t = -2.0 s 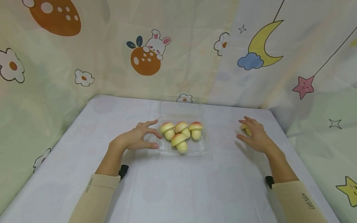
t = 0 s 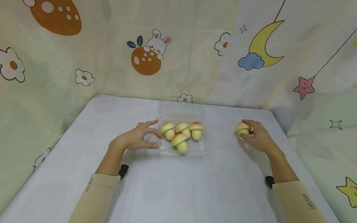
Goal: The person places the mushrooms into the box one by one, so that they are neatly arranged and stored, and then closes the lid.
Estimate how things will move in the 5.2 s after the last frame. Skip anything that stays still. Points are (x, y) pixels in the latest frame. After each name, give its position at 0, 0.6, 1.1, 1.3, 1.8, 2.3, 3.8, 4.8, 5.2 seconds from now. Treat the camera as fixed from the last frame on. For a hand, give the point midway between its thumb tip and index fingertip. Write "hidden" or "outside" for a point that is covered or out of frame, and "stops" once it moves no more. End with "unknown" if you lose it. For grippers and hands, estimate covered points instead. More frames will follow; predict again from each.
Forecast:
yellow toy mushroom with red-tinged cap: (243, 130) (233, 127) (223, 123) (219, 124) (209, 129) (204, 132) (197, 140) (195, 143) (195, 143)
right hand: (244, 128) (235, 125) (226, 123) (221, 124) (210, 129) (205, 133) (198, 140) (198, 130) (199, 128)

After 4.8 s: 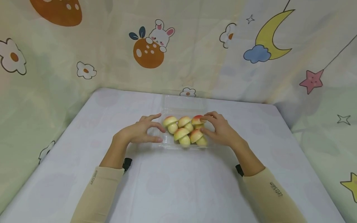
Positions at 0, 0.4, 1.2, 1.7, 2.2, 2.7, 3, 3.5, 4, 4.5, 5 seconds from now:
left hand: (164, 138) (164, 138) (163, 138) (163, 138) (165, 127) (167, 117) (168, 109) (171, 104) (167, 87) (159, 94) (155, 113)
right hand: (202, 125) (202, 123) (200, 123) (196, 136) (201, 126) (210, 111) (212, 105) (207, 103) (217, 95) (225, 98) (225, 114)

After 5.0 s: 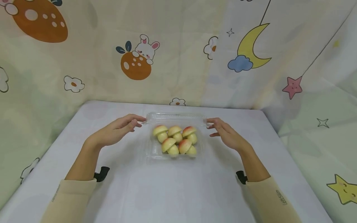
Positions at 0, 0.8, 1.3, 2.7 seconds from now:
left hand: (141, 123) (147, 145) (150, 147) (152, 146)
right hand: (210, 121) (207, 146) (205, 161) (201, 154)

